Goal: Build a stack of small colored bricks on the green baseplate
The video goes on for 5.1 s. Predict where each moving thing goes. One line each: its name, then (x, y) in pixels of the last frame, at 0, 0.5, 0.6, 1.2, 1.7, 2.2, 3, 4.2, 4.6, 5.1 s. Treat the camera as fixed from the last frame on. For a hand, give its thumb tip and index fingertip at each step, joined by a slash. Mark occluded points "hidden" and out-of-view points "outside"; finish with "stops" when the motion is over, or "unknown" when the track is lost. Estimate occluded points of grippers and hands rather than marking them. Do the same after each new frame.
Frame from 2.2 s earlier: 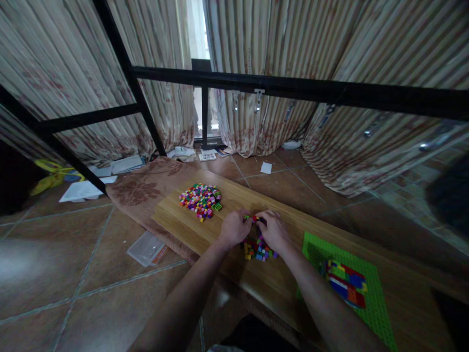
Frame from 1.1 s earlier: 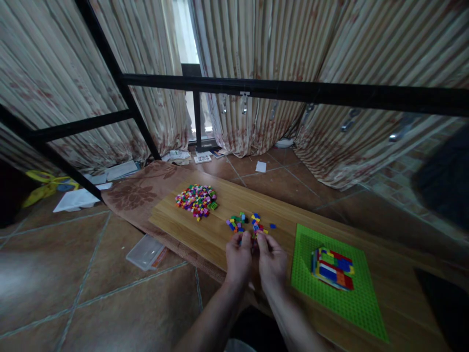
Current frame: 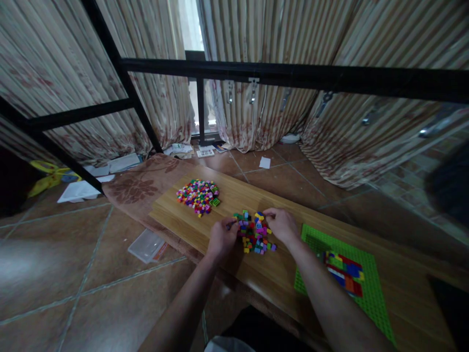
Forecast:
small dark blue brick: hidden hidden hidden (255, 218) (262, 232) (299, 256) (381, 309) (337, 265) stops
left hand: (237, 225)/(240, 223) (239, 227)/(241, 229) (238, 226)/(240, 226) (244, 226)/(249, 233) (263, 234)/(259, 238) (252, 220)/(252, 221) (372, 314)/(356, 310) (330, 258)/(329, 258) (333, 261)/(331, 261) (335, 259)/(332, 257)
right hand: (269, 216)/(262, 214) (263, 222)/(256, 215) (262, 223)/(256, 216) (256, 225)/(254, 218) (262, 237)/(261, 230) (295, 264)/(291, 259) (397, 324)/(384, 309) (350, 273)/(339, 264) (353, 273)/(346, 265) (351, 266)/(350, 259)

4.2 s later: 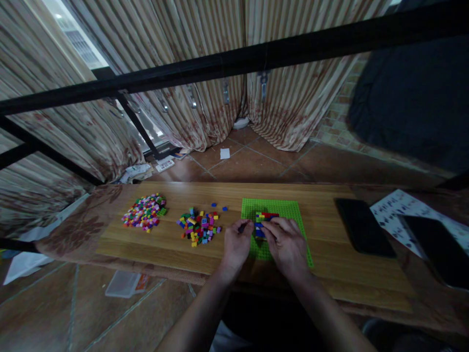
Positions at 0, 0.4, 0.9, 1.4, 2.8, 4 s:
small light blue brick: hidden hidden hidden hidden (268, 248) (266, 229)
left hand: (252, 223)/(255, 223) (257, 224)/(258, 224) (257, 222)/(258, 221) (242, 229)/(244, 230) (267, 251)/(268, 247) (251, 232)/(253, 232)
right hand: (265, 229)/(260, 224) (266, 227)/(264, 223) (266, 222)/(268, 217) (270, 244)/(266, 237) (270, 254)/(266, 244) (270, 234)/(267, 225)

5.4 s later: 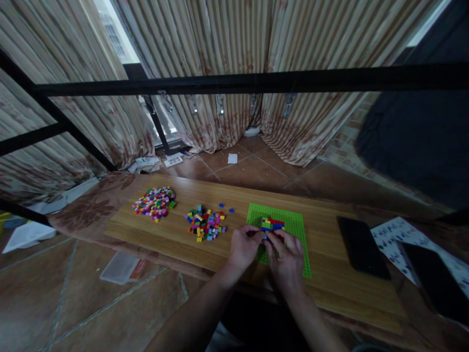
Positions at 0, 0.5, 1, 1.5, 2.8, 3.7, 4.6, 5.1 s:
left hand: (264, 233)/(264, 233) (223, 251)/(226, 251) (189, 241)/(192, 236) (202, 238)/(205, 234) (198, 224)/(199, 222) (202, 218)/(202, 215) (185, 228)/(189, 227) (184, 230)/(188, 227)
right hand: (268, 242)/(266, 232) (257, 262)/(251, 254) (210, 232)/(210, 227) (216, 231)/(214, 229) (223, 237)/(221, 235) (228, 242)/(223, 240) (196, 224)/(200, 225) (198, 223)/(199, 223)

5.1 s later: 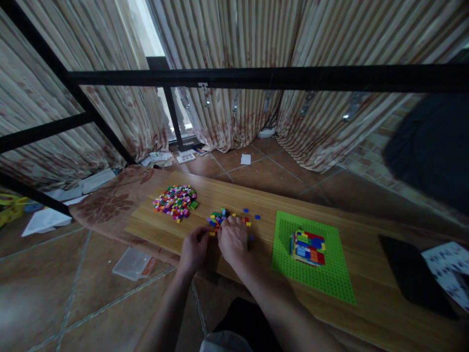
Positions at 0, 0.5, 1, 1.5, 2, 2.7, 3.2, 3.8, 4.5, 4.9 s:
small magenta brick: hidden hidden (294, 250) (315, 260) (305, 244) (307, 245) (304, 244) stops
small yellow brick: (212, 234) (208, 238) hidden hidden hidden hidden hidden hidden (307, 286) (332, 256)
left hand: (209, 234)/(213, 231) (208, 236)/(209, 234) (297, 249)/(293, 257) (318, 256)/(314, 268) (301, 237)/(299, 243) (303, 240)/(301, 243) (303, 240)/(301, 241) (296, 232)/(294, 236) (298, 262)/(321, 267) (301, 249)/(299, 246)
right hand: (224, 228)/(223, 228) (224, 224)/(222, 224) (302, 258)/(299, 245) (321, 266)/(313, 261) (314, 250)/(307, 243) (316, 251)/(310, 242) (315, 258)/(308, 246) (334, 278)/(324, 263) (316, 299)/(306, 283) (342, 262)/(333, 259)

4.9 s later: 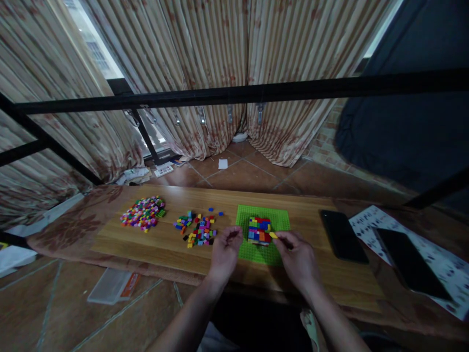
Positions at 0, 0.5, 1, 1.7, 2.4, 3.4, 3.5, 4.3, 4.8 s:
small yellow brick: (273, 235) (260, 230) stops
small pink brick: hidden hidden hidden hidden hidden (206, 226) (208, 227) (244, 230) (271, 232)
left hand: (244, 233)/(244, 231) (249, 225)/(250, 221) (256, 228)/(252, 219) (257, 229)/(254, 220) (193, 250)/(189, 239) (189, 244)/(190, 236) (187, 245)/(187, 236) (257, 265)/(257, 268) (249, 237)/(254, 228)
right hand: (276, 237)/(273, 237) (264, 231)/(259, 232) (265, 230)/(263, 229) (264, 227)/(267, 220) (231, 256)/(228, 249) (206, 227)/(207, 226) (206, 229)/(206, 228) (260, 272)/(252, 271) (274, 234)/(272, 232)

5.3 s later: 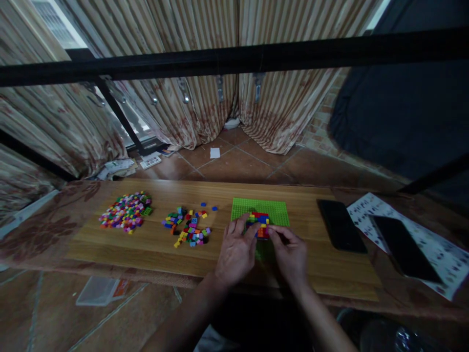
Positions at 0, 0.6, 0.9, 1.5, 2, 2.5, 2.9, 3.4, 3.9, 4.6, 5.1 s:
left hand: (254, 240)/(262, 225) (253, 242)/(261, 225) (253, 241)/(261, 225) (223, 241)/(226, 219) (178, 256)/(175, 239) (175, 251)/(179, 246) (171, 250)/(176, 244) (154, 278)/(151, 265) (138, 274)/(138, 264) (145, 275)/(148, 268) (142, 274)/(146, 267)
right hand: (271, 231)/(267, 229) (267, 226)/(268, 224) (266, 227)/(267, 224) (284, 230)/(283, 231) (219, 273)/(215, 270) (191, 251)/(188, 241) (198, 239)/(195, 236) (195, 230)/(192, 226) (168, 231)/(168, 230) (163, 232)/(165, 233) (164, 227)/(166, 226)

